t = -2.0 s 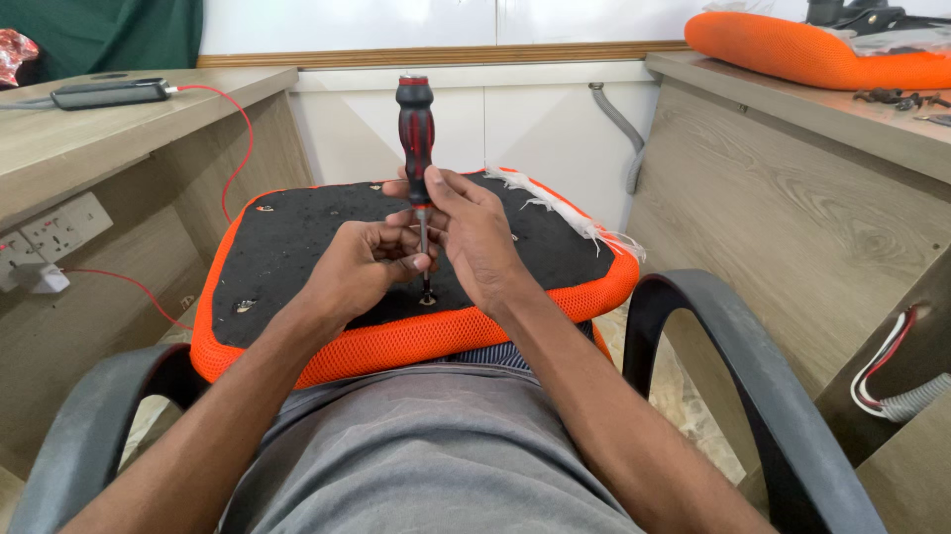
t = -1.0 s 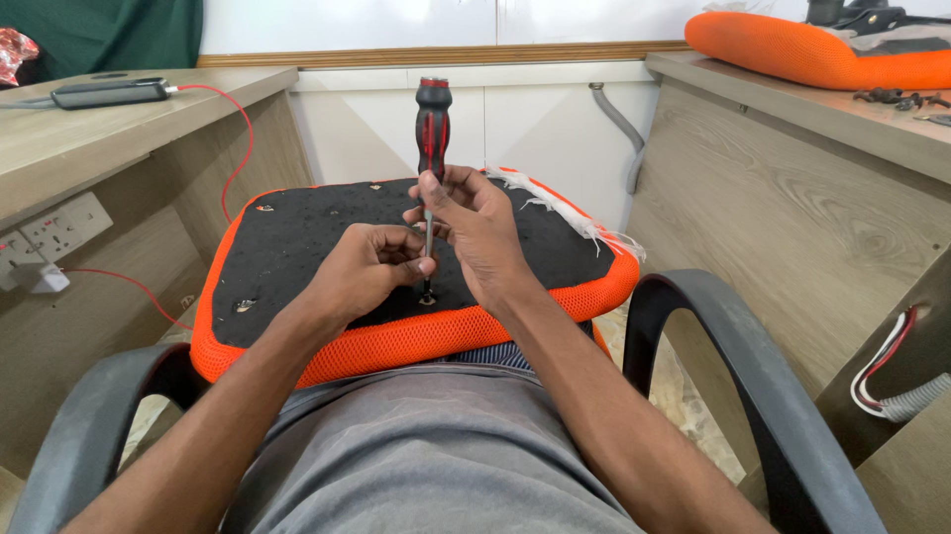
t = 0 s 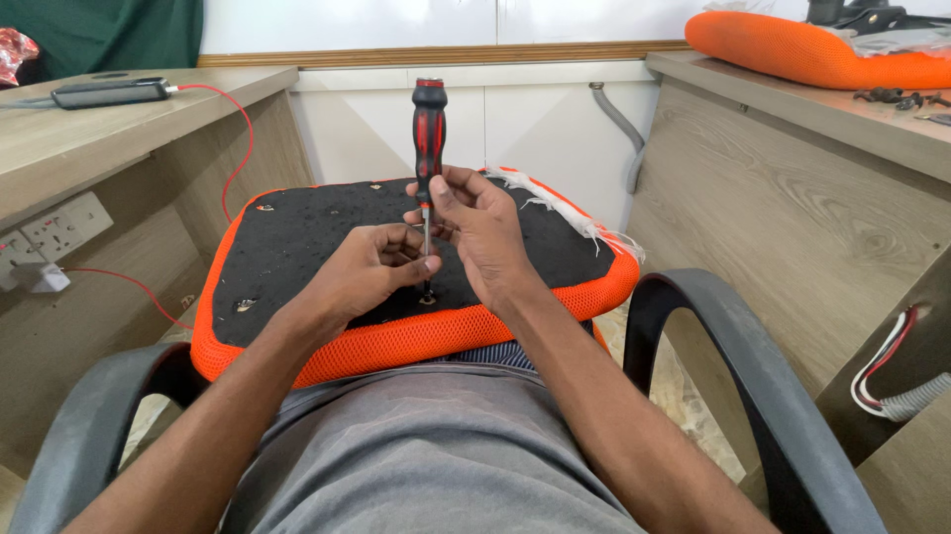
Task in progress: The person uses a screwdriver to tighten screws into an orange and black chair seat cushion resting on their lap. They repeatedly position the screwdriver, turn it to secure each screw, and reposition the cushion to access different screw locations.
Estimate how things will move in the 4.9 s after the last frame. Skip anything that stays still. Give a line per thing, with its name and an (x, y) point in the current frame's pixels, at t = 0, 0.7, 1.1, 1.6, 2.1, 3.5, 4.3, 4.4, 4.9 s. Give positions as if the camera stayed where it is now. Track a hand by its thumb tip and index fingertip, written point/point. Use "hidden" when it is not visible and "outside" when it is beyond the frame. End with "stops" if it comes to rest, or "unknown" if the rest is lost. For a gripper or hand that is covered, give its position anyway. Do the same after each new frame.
right hand: (437, 180)/(424, 176) (416, 194)/(423, 190) (435, 183)/(419, 181) (444, 177)/(409, 176) (438, 180)/(408, 181) (436, 184)/(413, 176) (451, 174)/(412, 168) (437, 183)/(424, 174) (466, 167)/(423, 164)

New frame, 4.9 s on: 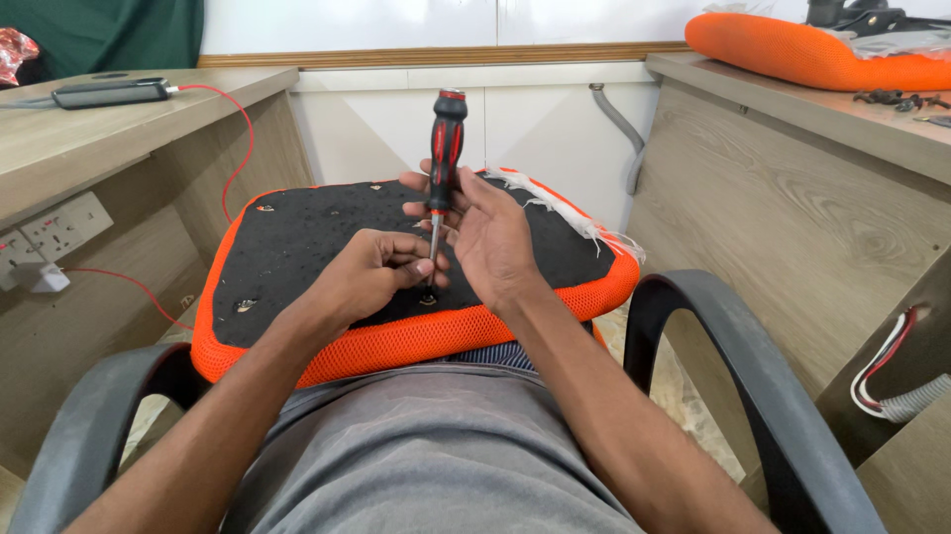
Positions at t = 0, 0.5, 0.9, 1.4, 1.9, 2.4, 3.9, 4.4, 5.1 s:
red and black screwdriver: (443, 177) (441, 179) (442, 176) (435, 177) (431, 178) (430, 177) (424, 178) (430, 180) (504, 166)
right hand: (469, 168)/(426, 164) (452, 171)/(423, 171) (436, 178)/(442, 171) (448, 171)/(427, 168) (438, 169)/(406, 167) (429, 171)/(416, 180) (412, 201)/(425, 189) (417, 203)/(410, 183) (487, 169)/(485, 166)

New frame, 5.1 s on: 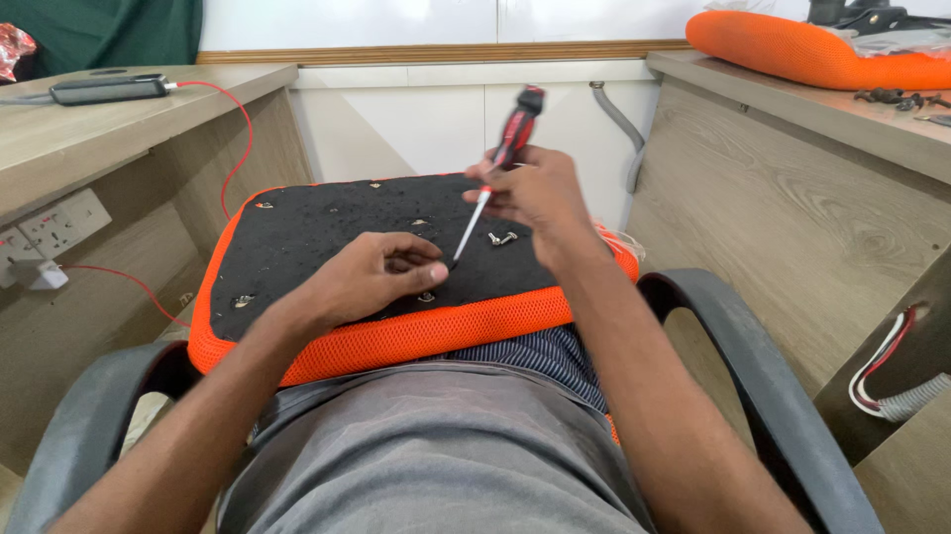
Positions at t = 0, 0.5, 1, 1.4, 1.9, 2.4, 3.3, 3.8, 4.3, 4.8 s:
red and black screwdriver: (502, 160) (584, 189) (617, 212) (589, 235) (583, 242) (561, 193) (587, 235) (586, 213) (597, 231) (597, 242)
orange and black seat cushion: (413, 261) (409, 257) (401, 242) (399, 243) (386, 243) (379, 239) (370, 252) (373, 253) (371, 258) (381, 268)
left hand: (445, 274)/(442, 257) (390, 352)/(401, 271) (332, 311)/(349, 253) (383, 299)/(366, 271) (347, 256)/(330, 241) (315, 245)/(307, 234) (292, 247)/(286, 233) (295, 246)/(289, 231) (294, 256)/(285, 235) (287, 263)/(221, 255)
right hand: (485, 164)/(483, 161) (572, 175)/(574, 189) (600, 186)/(601, 190) (551, 218)/(570, 229) (527, 247)/(558, 249) (550, 219)/(563, 222) (529, 226)/(552, 242) (544, 194)/(560, 204) (557, 204)/(571, 208) (546, 227)/(563, 235)

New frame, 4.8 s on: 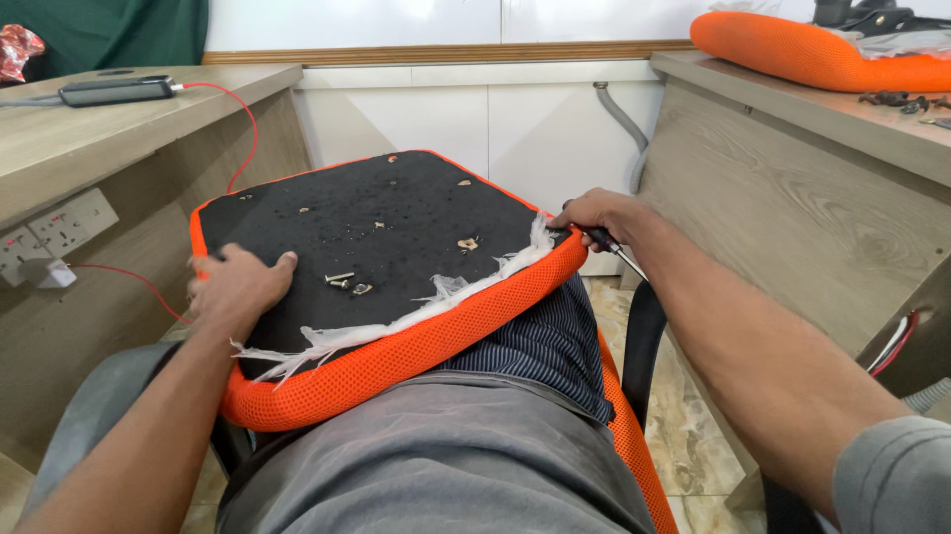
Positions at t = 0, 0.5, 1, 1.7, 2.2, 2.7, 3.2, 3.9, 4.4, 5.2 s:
red and black screwdriver: (602, 239) (643, 234) (618, 253) (625, 264) (617, 271) (621, 181) (534, 161) (528, 165) stops
orange and black seat cushion: (383, 264) (414, 259) stops
silver screw: (339, 276) (339, 276) (339, 276) (339, 276) (339, 276) (350, 258) (342, 265) (338, 235) (422, 235) (437, 261)
left hand: (288, 259)/(222, 250) (308, 246)/(269, 245) (297, 244)/(264, 232) (295, 251)/(255, 257) (278, 263)/(253, 243) (356, 263)/(352, 250) (327, 261)/(331, 252) (327, 229)/(325, 230) (413, 219)/(406, 229) (413, 258)/(420, 258)
right hand: (551, 223)/(568, 232) (590, 212)/(611, 230) (574, 215)/(586, 221) (569, 232)/(583, 239) (572, 247)/(592, 252) (591, 146)/(599, 160) (513, 137)/(509, 151) (508, 167)/(501, 201) stops

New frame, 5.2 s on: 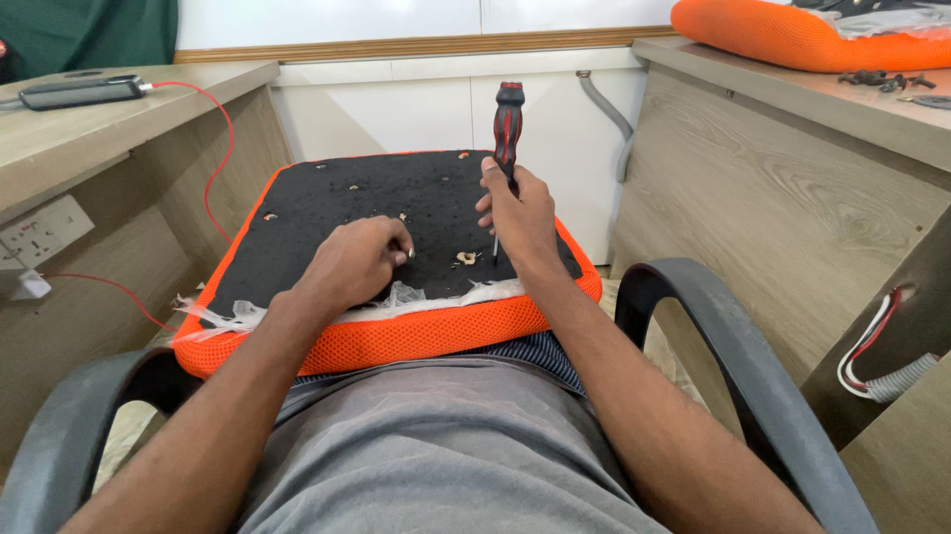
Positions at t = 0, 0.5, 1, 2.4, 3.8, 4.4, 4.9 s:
red and black screwdriver: (505, 157) (518, 158) (528, 156) (551, 152) (514, 145) (506, 143) (500, 141)
silver screw: (409, 254) (461, 218) (469, 231) (470, 245) stops
left hand: (396, 255)/(404, 254) (458, 229)/(461, 223) (467, 241)/(461, 236) (470, 252)/(470, 244) (472, 248)/(465, 240) stops
right hand: (487, 164)/(481, 192) (499, 153)/(489, 185) (507, 151)/(501, 182) (516, 164)/(525, 165) (482, 180)/(509, 167) (470, 181)/(495, 172) (477, 192)/(490, 172)

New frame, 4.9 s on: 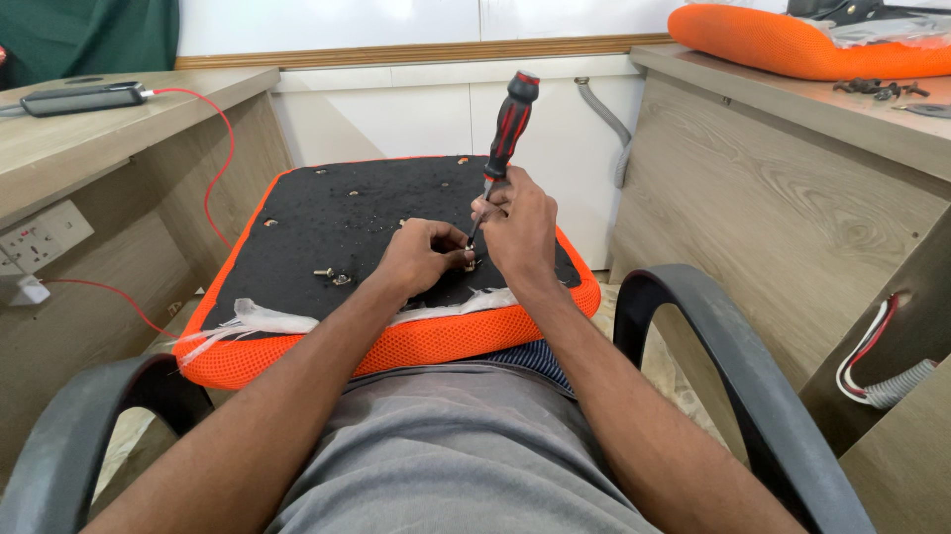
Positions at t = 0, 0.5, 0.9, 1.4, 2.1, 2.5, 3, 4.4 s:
right hand: (478, 201)/(490, 182) (479, 200)/(481, 194) (468, 201)/(487, 193) (476, 199)/(491, 193) (475, 200)/(481, 193) (468, 201)/(473, 200) (472, 205)/(475, 193) (468, 212)/(480, 210)

